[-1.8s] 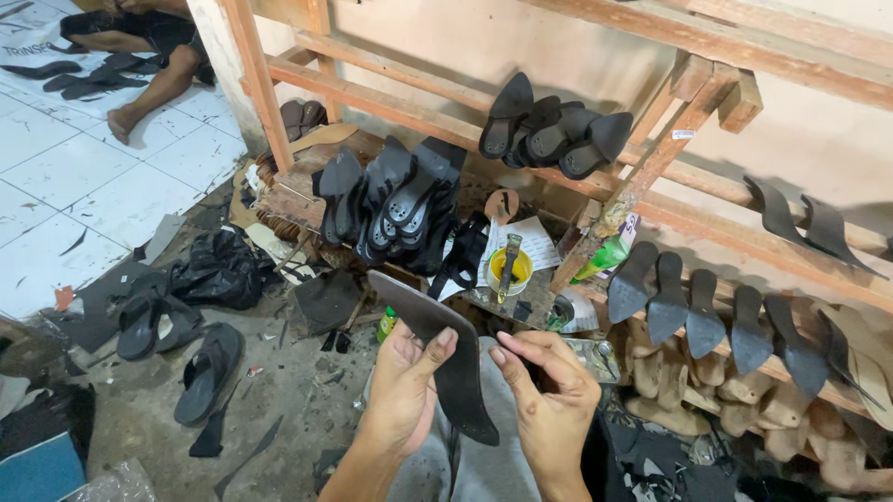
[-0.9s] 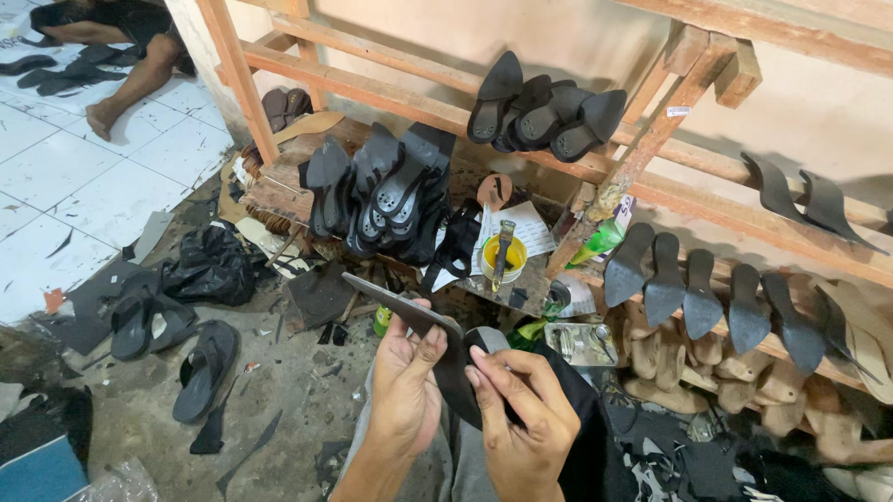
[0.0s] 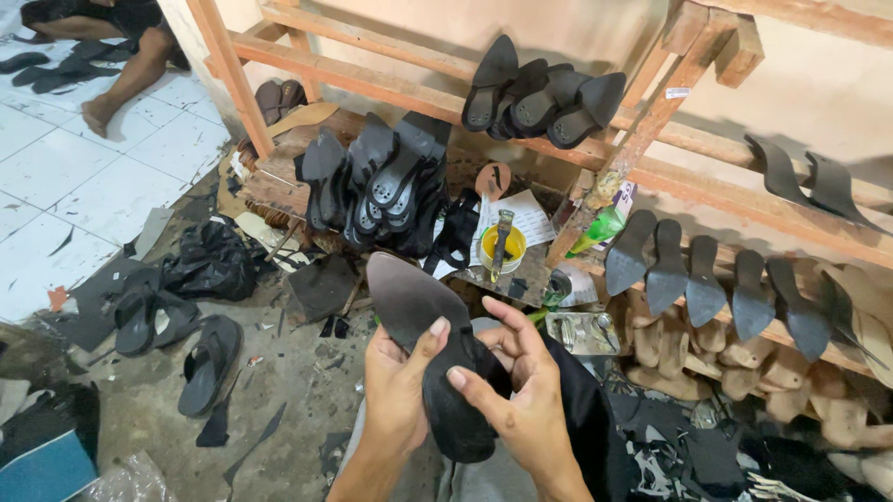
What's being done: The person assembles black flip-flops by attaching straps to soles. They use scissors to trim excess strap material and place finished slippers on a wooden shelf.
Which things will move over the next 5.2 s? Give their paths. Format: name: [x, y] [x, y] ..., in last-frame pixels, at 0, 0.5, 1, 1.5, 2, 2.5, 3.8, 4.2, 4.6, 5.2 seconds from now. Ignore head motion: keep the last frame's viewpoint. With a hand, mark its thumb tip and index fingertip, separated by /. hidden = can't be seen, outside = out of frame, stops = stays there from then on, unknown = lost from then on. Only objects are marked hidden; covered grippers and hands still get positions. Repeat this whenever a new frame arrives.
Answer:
black pointed shoe sole: [441, 356] [417, 358] [402, 354] [394, 335] [348, 315] [343, 328] [424, 399] [424, 400] [421, 404] [417, 401]
black fabric strip: [488, 363] [481, 367] [454, 371] [453, 361] [455, 372] [460, 389] [463, 344] [448, 367] [448, 372] [455, 393]
left hand: [438, 325]/[429, 313] [408, 319]/[446, 326] [393, 314]/[431, 326] [408, 325]/[446, 338] [358, 290]/[390, 310] [338, 296]/[369, 311] [412, 327]/[420, 321] [410, 327]/[418, 324] [394, 326]/[435, 332] [377, 315]/[419, 335]
right hand: [457, 378]/[486, 312] [460, 382]/[474, 331] [462, 393]/[456, 374] [447, 387]/[446, 360] [469, 402]/[462, 372] [457, 410]/[457, 376] [473, 376]/[469, 343] [443, 387]/[447, 354] [442, 386]/[441, 359] [449, 400]/[449, 389]

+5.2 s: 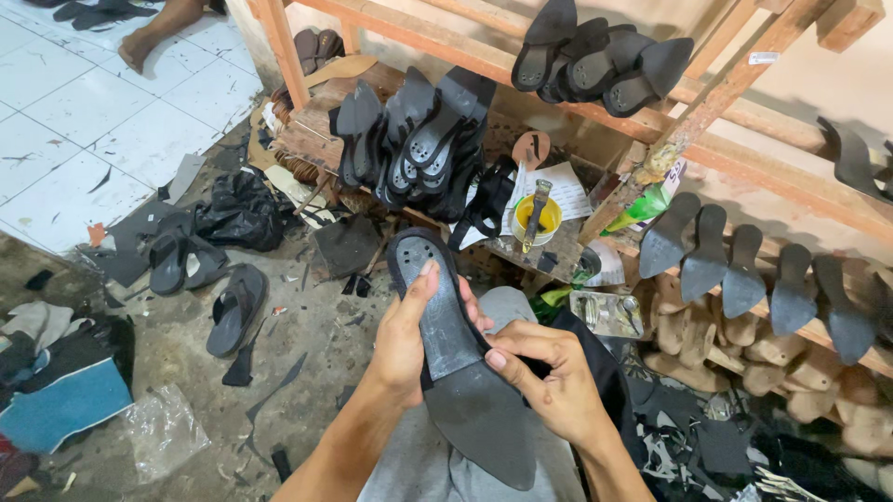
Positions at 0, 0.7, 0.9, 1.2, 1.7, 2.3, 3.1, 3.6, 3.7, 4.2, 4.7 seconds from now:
black pointed shoe sole: [458, 358] [455, 338] [493, 358] [468, 363] [456, 343] [472, 283] [433, 319] [434, 342] [434, 341] [413, 352] [396, 341]
black fabric strip: [495, 354] [520, 336] [550, 330] [524, 343] [554, 295] [546, 305] [528, 289] [524, 295] [525, 294] [511, 302] [528, 300]
red-handled scissors: hidden hidden hidden hidden hidden hidden [545, 410] [529, 356] [531, 352] [506, 365] hidden
left hand: [423, 268]/[464, 293] [427, 286]/[452, 287] [469, 358]/[497, 315] [494, 336]/[510, 341] [465, 310]/[479, 322] [479, 317]/[480, 272] [463, 284]/[462, 270] [476, 306]/[472, 279] [473, 304]/[469, 277] [449, 317]/[442, 299] [411, 314]/[422, 290]
right hand: [490, 360]/[490, 350] [499, 353]/[492, 329] [544, 344]/[532, 313] [535, 342]/[512, 320] [535, 355]/[540, 301] [600, 303]/[615, 279] [534, 441]/[546, 415] [515, 392]/[551, 350] [512, 389]/[553, 343] [506, 398]/[523, 376] outside/[481, 484]

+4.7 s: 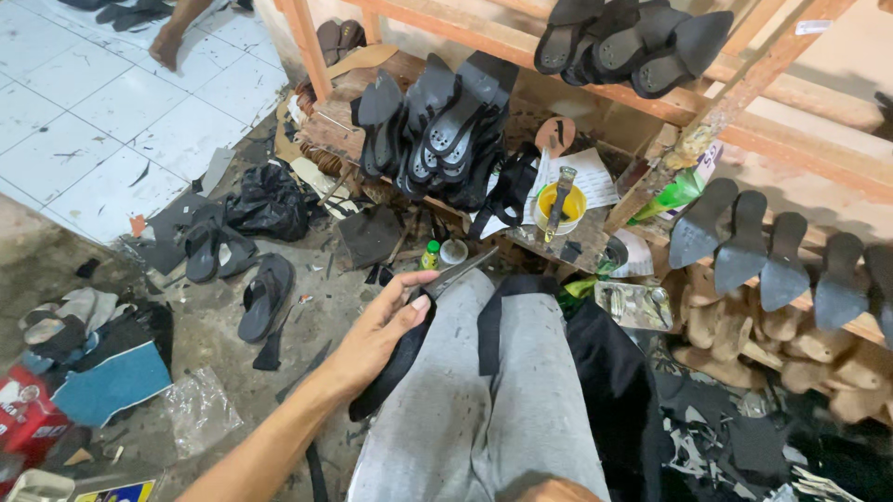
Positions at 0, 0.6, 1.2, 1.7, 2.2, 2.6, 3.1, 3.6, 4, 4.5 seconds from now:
black pointed shoe sole: [413, 328] [487, 346] [511, 350] [506, 337] [476, 293] [428, 278] [461, 395] [473, 347] [477, 339] [467, 319]
left hand: [427, 302]/[439, 277] [482, 336]/[490, 299] [485, 323]/[502, 336] [496, 324]/[499, 309] [454, 282]/[452, 279] [397, 272]/[400, 274] [507, 365]/[496, 360] [483, 300]/[469, 312] [475, 282]/[482, 285] [459, 263]/[464, 259]
right hand: [495, 491]/[497, 472] [500, 343]/[495, 342] [547, 287]/[540, 276] [536, 277]/[535, 248] [501, 306]/[491, 287] [497, 351]/[482, 343] [530, 300]/[530, 299] [508, 224]/[482, 235] [499, 257]/[478, 234] [488, 340]/[488, 291]

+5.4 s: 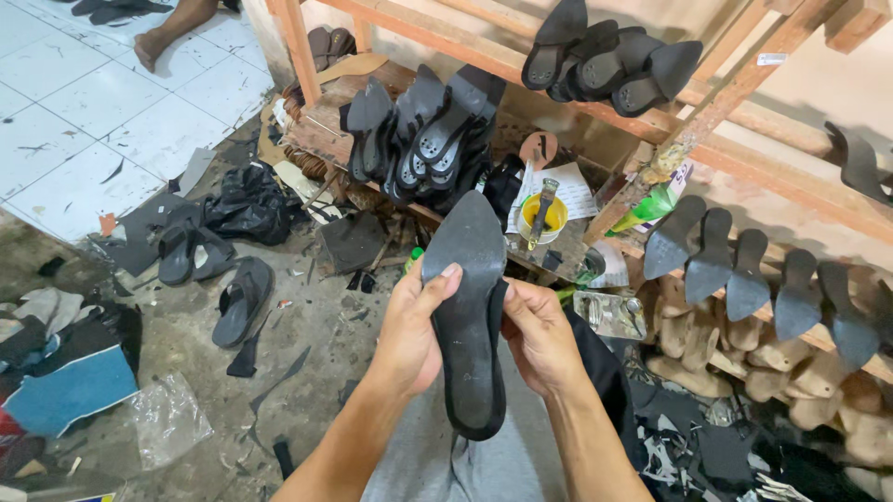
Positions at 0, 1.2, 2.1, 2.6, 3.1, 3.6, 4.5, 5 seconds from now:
black pointed shoe sole: [467, 314] [449, 294] [460, 387] [461, 348] [447, 329] [454, 293] [444, 313] [483, 319]
left hand: [452, 275]/[459, 251] [439, 259]/[443, 239] [472, 366]/[476, 371] [460, 320]/[470, 319] [436, 302]/[445, 295] [439, 307]/[442, 336] [433, 277]/[458, 271] [466, 298]/[481, 291]
right hand: [508, 288]/[478, 288] [457, 312]/[466, 334] [517, 317]/[521, 329] [493, 275]/[481, 273] [467, 323]/[459, 320] [488, 316]/[469, 322] [458, 371]/[467, 326] [491, 336]/[495, 317]

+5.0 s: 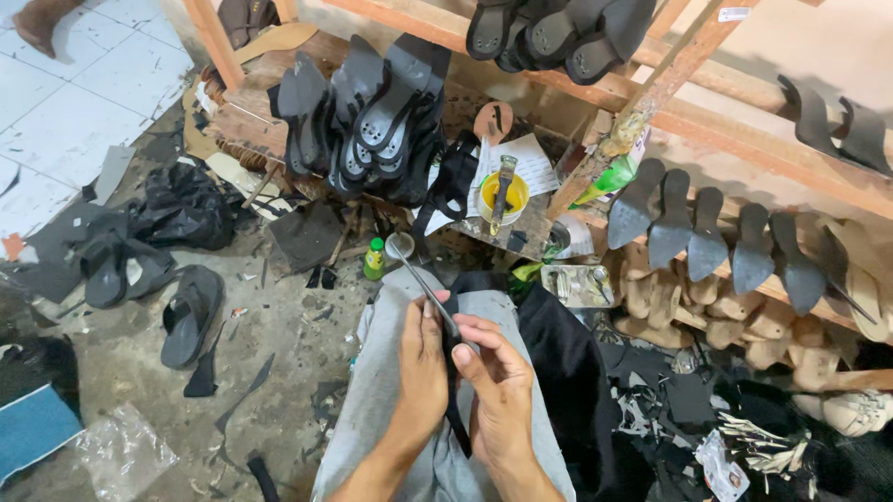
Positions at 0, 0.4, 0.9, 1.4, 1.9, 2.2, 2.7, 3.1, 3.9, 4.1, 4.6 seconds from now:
black pointed shoe sole: [448, 335] [449, 304] [437, 300] [452, 306] [448, 312] [445, 285] [396, 305] [392, 295] [396, 295] [392, 294] [400, 291]
left hand: [427, 313]/[443, 300] [425, 281]/[436, 271] [407, 276]/[404, 286] [429, 292]/[428, 293] [432, 311]/[447, 282] [431, 312]/[434, 274] [382, 293]/[401, 269] [367, 293]/[400, 272] [373, 288]/[401, 269] stops
right hand: [458, 356]/[461, 332] [461, 304]/[457, 295] [458, 289]/[459, 302] [476, 293]/[475, 306] [465, 290]/[465, 282] [444, 306]/[454, 298] [603, 226]/[604, 214] [607, 202]/[655, 163] [597, 178]/[634, 158] [598, 187]/[641, 164] [526, 129]/[529, 110]

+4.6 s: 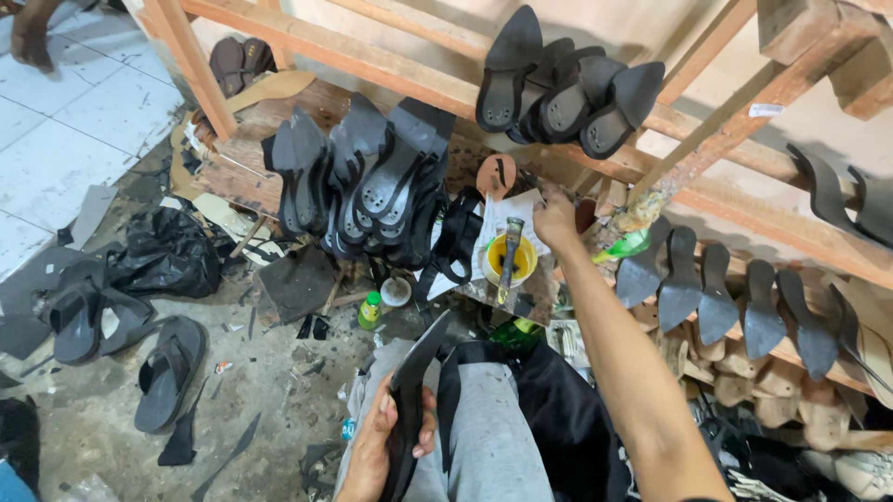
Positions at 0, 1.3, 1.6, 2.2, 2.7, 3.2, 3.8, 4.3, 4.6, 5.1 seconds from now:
black pointed shoe sole: [409, 397] [413, 372] [413, 373] [405, 380] [418, 413] [534, 322] [524, 334] [513, 330] stops
pink insole: [495, 177] [472, 161] [469, 138] [499, 252] [581, 337] [583, 321] [690, 282] [660, 243] stops
left hand: [381, 403]/[414, 365] [380, 396]/[415, 364] [381, 399]/[418, 364] [370, 391]/[406, 369] [389, 411]/[426, 393] [507, 300]/[562, 310] [502, 309]/[549, 322] [489, 303]/[535, 319] stops
right hand: [536, 196]/[539, 176] [474, 139]/[478, 135] [479, 121]/[484, 116] [517, 241]/[502, 226] [648, 290]/[635, 295] [569, 343]/[596, 310] [697, 280]/[702, 264] [645, 199]/[644, 179] [641, 196]/[646, 175] [666, 184]/[676, 173]

